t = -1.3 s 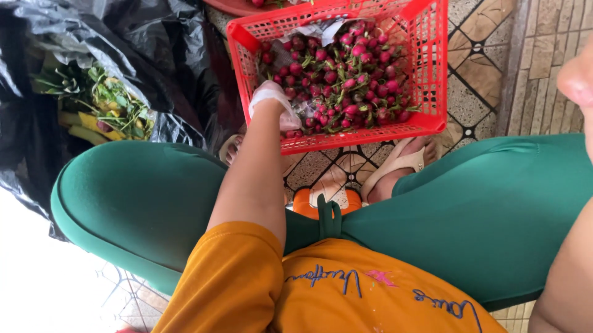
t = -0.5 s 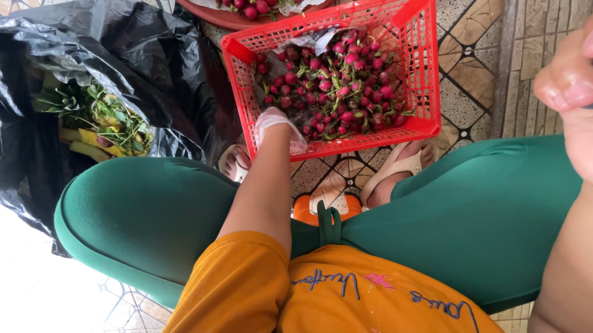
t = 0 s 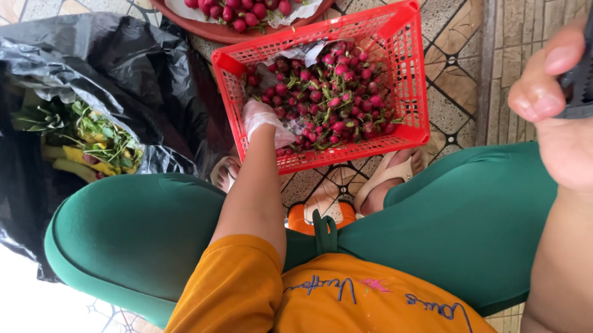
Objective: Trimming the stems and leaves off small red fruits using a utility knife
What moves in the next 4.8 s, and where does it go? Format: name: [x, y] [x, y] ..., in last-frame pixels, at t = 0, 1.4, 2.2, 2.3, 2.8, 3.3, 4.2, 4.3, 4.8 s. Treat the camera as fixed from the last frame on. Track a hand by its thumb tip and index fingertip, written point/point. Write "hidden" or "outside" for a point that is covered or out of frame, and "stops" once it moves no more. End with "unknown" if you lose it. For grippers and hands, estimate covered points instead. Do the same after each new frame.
black utility knife: [580, 85] [521, 80] [368, 119] [369, 119] [377, 114] [386, 123] [381, 136] [378, 134] [387, 132]
small red radish with green stem: hidden [319, 154] [248, 124] [248, 124] [260, 132] [258, 141] [259, 143] [260, 147] [266, 143]
left hand: [272, 123]/[264, 123] [326, 174]/[332, 137] [249, 149]/[254, 112] [251, 147]/[252, 111] [254, 157]/[267, 115] [243, 182]/[273, 111] [253, 184]/[291, 134] [246, 189]/[282, 148] [283, 169]/[278, 112]
right hand: outside/[557, 68] [568, 116]/[547, 117] [414, 136]/[409, 126] [414, 136]/[409, 126] [424, 133]/[417, 123] [426, 142]/[422, 124] [419, 153]/[414, 134] [419, 150]/[414, 131] [422, 146]/[417, 129]

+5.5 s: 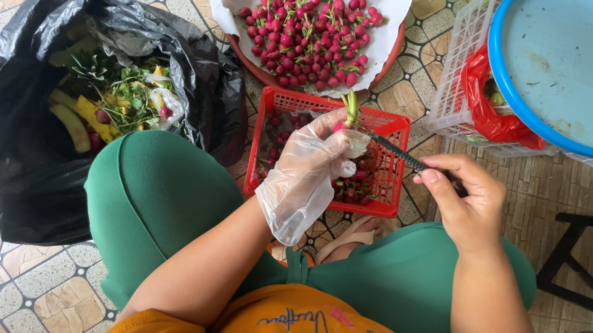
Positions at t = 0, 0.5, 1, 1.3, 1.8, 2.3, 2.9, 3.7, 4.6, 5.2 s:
black utility knife: [406, 158] [403, 157] [405, 152] [405, 155] [403, 151] [399, 150] [420, 136] [414, 150] [428, 146] [415, 147]
small red radish with green stem: [342, 125] [345, 128] [350, 130] [348, 128] [347, 126] [343, 124] [343, 123] [358, 140] [353, 133] [342, 146]
left hand: [348, 138]/[351, 117] [348, 143]/[351, 128] [346, 150]/[351, 133] [346, 145]/[353, 128] [345, 144]/[349, 128] [340, 142]/[348, 120] [341, 139]/[358, 111] [356, 153]/[366, 126] [359, 140]/[365, 135] [348, 139]/[344, 152]
right hand: [427, 171]/[425, 163] [427, 171]/[425, 165] [429, 169]/[426, 161] [426, 170]/[425, 162] [425, 168]/[424, 159] [421, 167]/[417, 161] [438, 156]/[437, 150] [432, 163]/[427, 163] [448, 159]/[442, 165] [437, 160]/[429, 166]

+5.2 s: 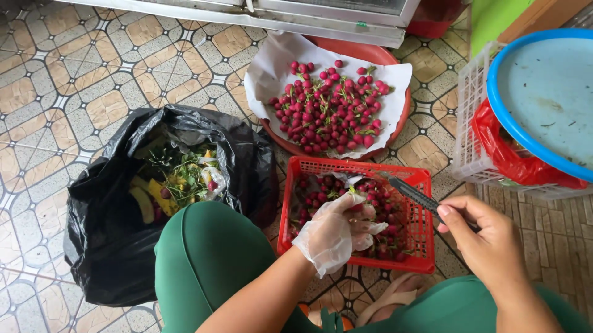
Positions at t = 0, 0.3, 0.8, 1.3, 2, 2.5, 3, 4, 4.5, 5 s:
black utility knife: [422, 199] [421, 199] [417, 199] [416, 199] [412, 205] [415, 204] [412, 205] [416, 199] [408, 204] [425, 194]
small red radish with green stem: [355, 203] [352, 199] [349, 199] [350, 197] [351, 197] [354, 193] [358, 193] [354, 191] stops
left hand: [359, 197]/[357, 209] [357, 197]/[361, 205] [357, 200]/[360, 207] [358, 203]/[361, 204] [370, 201]/[362, 193] [364, 197]/[362, 186] [363, 196]/[369, 189] [365, 197]/[357, 181] [365, 197]/[357, 181] [354, 190]/[364, 189]
right hand: [445, 210]/[440, 216] [443, 210]/[438, 215] [441, 213]/[436, 216] [439, 211]/[434, 214] [433, 214]/[428, 213] [439, 215]/[436, 215] [434, 214]/[431, 215] [439, 208]/[435, 209] [431, 212]/[428, 212] [450, 207]/[448, 206]

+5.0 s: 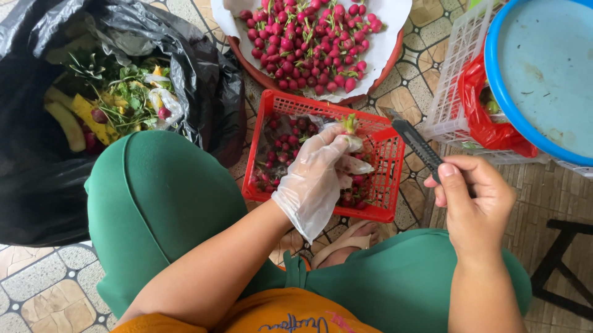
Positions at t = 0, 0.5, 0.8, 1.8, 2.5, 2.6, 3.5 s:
black utility knife: [422, 150] [467, 145] [465, 145] [457, 146] [456, 144] stops
left hand: [345, 137]/[354, 136] [337, 140]/[347, 147] [335, 141]/[341, 143] stops
right hand: [446, 166]/[443, 165] [487, 168]/[482, 168] [486, 168]/[481, 167] [479, 168]/[475, 163] [477, 168]/[473, 163] [477, 166]/[472, 163] [477, 163]/[473, 163]

